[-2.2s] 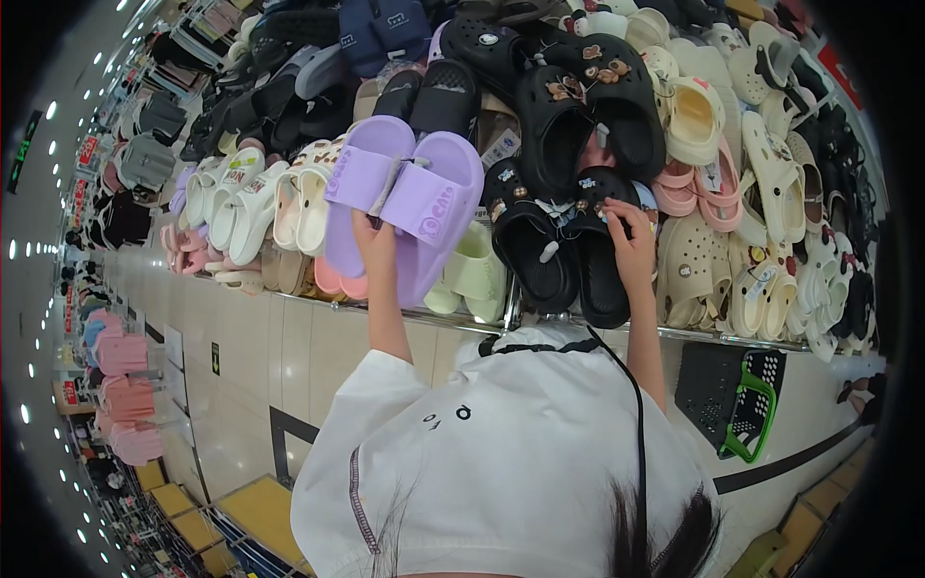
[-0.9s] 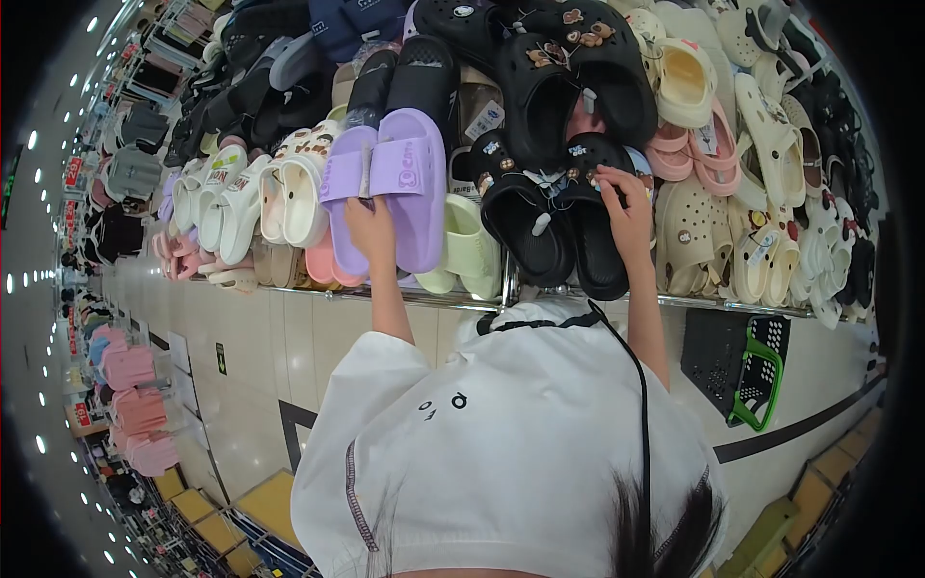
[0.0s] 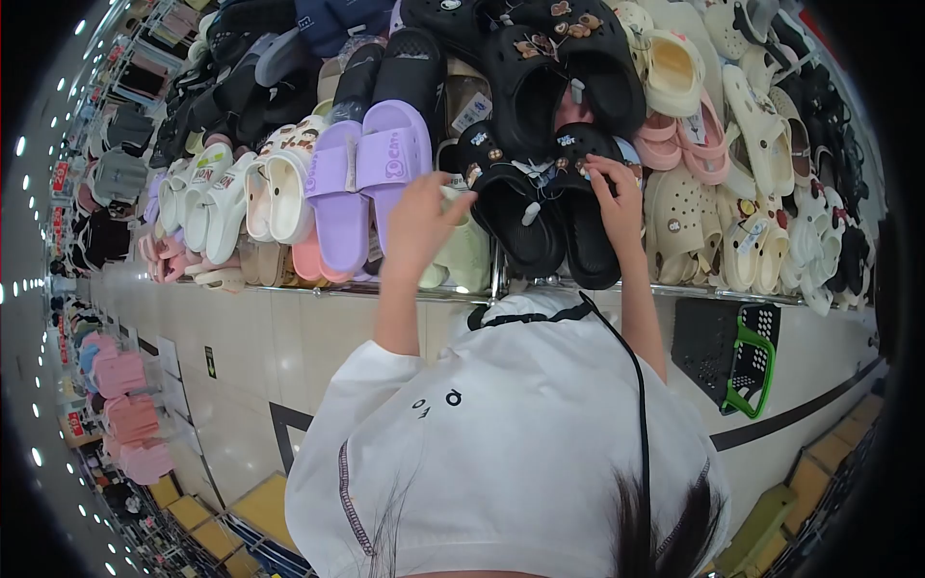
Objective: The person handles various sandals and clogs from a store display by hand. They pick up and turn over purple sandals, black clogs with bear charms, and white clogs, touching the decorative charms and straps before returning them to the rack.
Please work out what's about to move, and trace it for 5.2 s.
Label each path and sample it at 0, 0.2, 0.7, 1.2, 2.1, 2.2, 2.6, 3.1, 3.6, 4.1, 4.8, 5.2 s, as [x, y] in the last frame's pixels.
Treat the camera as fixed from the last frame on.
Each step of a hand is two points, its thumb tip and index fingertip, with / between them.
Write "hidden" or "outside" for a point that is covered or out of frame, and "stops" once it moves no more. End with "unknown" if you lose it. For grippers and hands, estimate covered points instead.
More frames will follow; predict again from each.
black clog with bear charms: [591, 207] [591, 207] [591, 207] [591, 207] [591, 207] [591, 207] [591, 207] [593, 206] [592, 194] [530, 174] [543, 172] [586, 171]
left hand: [468, 201]/[441, 193] [550, 201]/[532, 161] [590, 174]/[589, 162] [595, 176]/[588, 157] [598, 177]/[583, 163] [600, 173]/[586, 160] [596, 193]/[595, 171] [572, 189]/[591, 162] [558, 167]/[571, 142] [510, 157]/[507, 134] [523, 150]/[508, 128] [548, 179]/[531, 140]
right hand: [591, 176]/[591, 167] [594, 179]/[603, 162] [598, 175]/[606, 168] [600, 179]/[605, 174] [605, 182]/[611, 175] [606, 183]/[610, 176] [602, 177]/[607, 171] [612, 210]/[624, 189] [628, 226]/[613, 200] [559, 261]/[555, 227] [575, 267]/[606, 200] [568, 265]/[613, 200]

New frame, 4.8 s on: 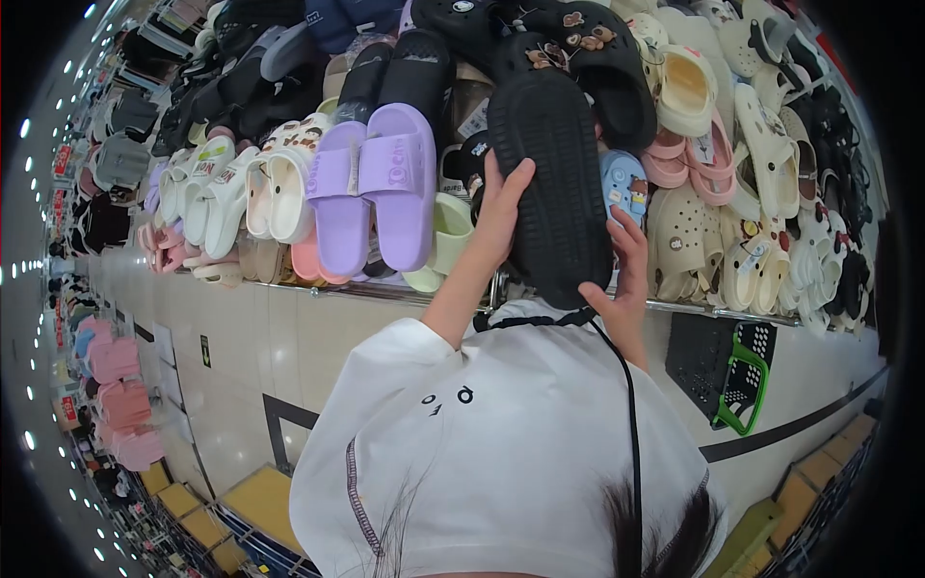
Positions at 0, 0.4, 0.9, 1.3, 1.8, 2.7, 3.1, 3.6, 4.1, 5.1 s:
pair of purple slide sandals: [373, 185] [373, 185] [373, 185] [373, 185] [373, 185] [373, 185] [373, 185] [373, 185] [373, 190] [309, 213]
black clog with bear charms: [549, 188] [592, 188] [592, 208] [593, 210] [594, 211] [603, 218] [593, 219] stops
left hand: [530, 165]/[516, 140] [554, 196]/[539, 153] [507, 210]/[485, 181] [485, 213]/[469, 197] [489, 204]/[478, 196] [503, 213]/[485, 188] [505, 209]/[496, 189] [501, 189]/[497, 177] [368, 201]/[337, 199] [315, 197]/[322, 166]
right hand: [575, 287]/[611, 220] [568, 282]/[618, 218] [595, 269]/[612, 228] [578, 265]/[608, 233] [581, 263]/[612, 234] [609, 267]/[616, 241] [608, 249]/[606, 239] [607, 249]/[606, 236] [632, 262]/[643, 252] [550, 304]/[550, 299]

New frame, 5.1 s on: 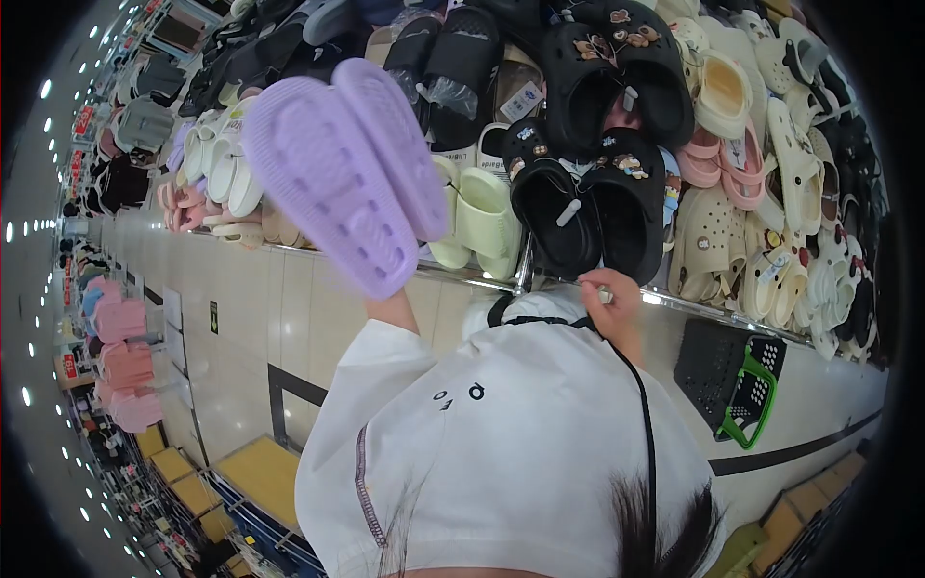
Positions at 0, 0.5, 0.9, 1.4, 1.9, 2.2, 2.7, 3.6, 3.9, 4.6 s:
pair of purple slide sandals: [347, 171] [429, 131] [435, 135] stops
pair of white clogs with charms: [319, 142] [319, 142] [319, 142] [332, 143] [325, 146] [302, 177] [317, 187] [340, 149] [354, 147] [328, 146]
left hand: [355, 155]/[364, 125] [420, 137]/[408, 135] [423, 147]/[416, 143] [330, 141]/[312, 136] [295, 148]/[299, 150] [276, 181]/[289, 175] [288, 189]/[302, 185] [308, 152]/[308, 141] [243, 159]/[228, 152] [238, 153]/[234, 146]
right hand: [583, 285]/[583, 280] [518, 320]/[520, 316] [484, 316]/[486, 313] [379, 242]/[379, 237] [363, 239]/[364, 237] [361, 211]/[365, 193] [347, 206]/[366, 188] [339, 202]/[368, 182] [348, 191]/[375, 174] [318, 176]/[319, 163]

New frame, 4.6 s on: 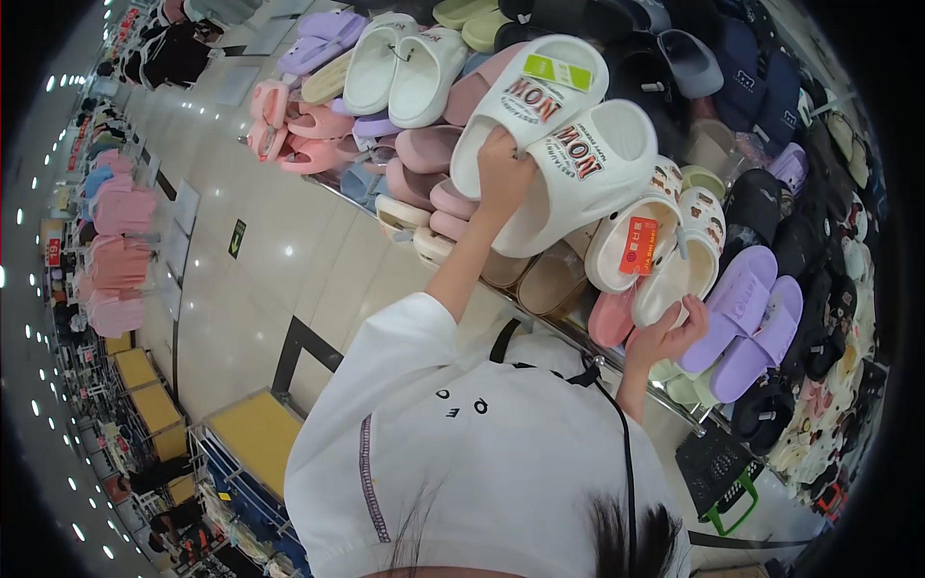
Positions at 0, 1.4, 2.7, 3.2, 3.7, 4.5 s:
pair of white slides with NOW lettering: [552, 144] [541, 169] stops
left hand: [537, 153]/[534, 136] [552, 161]/[543, 147] [536, 112]/[514, 98] [524, 136]/[510, 112] [528, 134]/[517, 110] [502, 168]/[495, 155]
right hand: [676, 309]/[690, 301] [598, 281]/[594, 261] [556, 258]/[568, 231] stops

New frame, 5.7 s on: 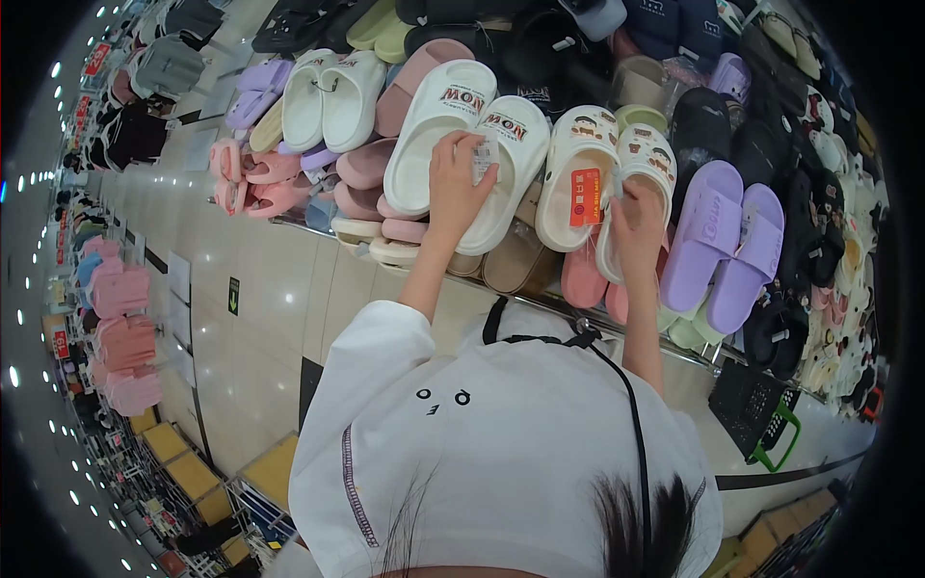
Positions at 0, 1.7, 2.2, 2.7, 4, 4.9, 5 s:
pair of white clogs with charms: [607, 188] [632, 176] [629, 210] hidden [597, 185] stops
pair of white slides with NOW lettering: [467, 153] [467, 153] [467, 153] [467, 153] [447, 142] [391, 148] [402, 150]
right hand: [615, 205]/[626, 186] [651, 191]/[643, 181] [663, 201]/[641, 186] unknown

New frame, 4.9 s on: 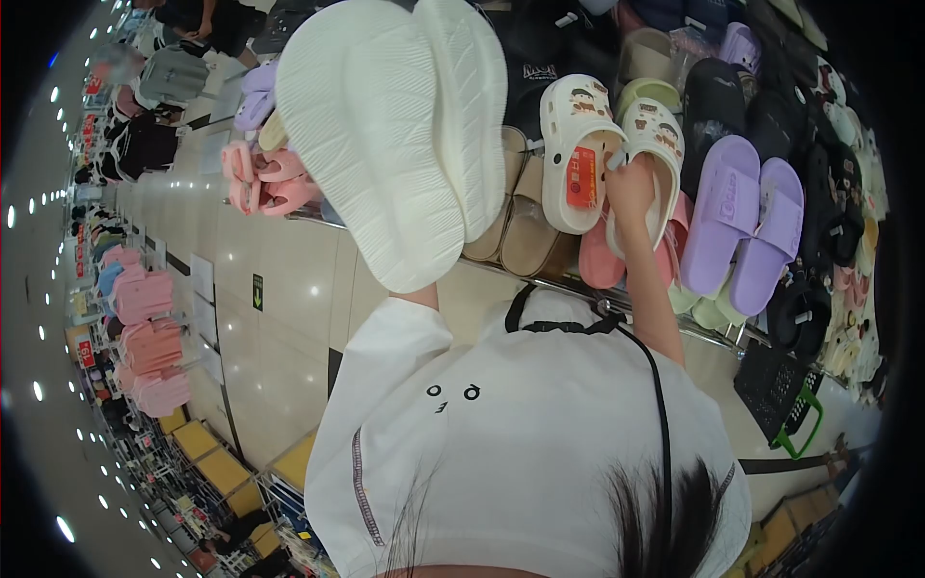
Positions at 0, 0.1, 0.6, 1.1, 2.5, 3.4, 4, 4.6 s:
pair of white slides with NOW lettering: [397, 137] [409, 138] [458, 125] [464, 133] stops
left hand: [396, 129]/[394, 124] [401, 128]/[398, 123] [441, 121]/[429, 111] [461, 118]/[447, 105] [525, 133]/[515, 103] unknown
right hand: [610, 158]/[631, 148] [610, 156]/[631, 147] [608, 153]/[631, 149] [606, 156]/[631, 152] [641, 147]/[648, 141] [571, 122]/[573, 102] [575, 201]/[577, 185] [567, 200]/[572, 166]

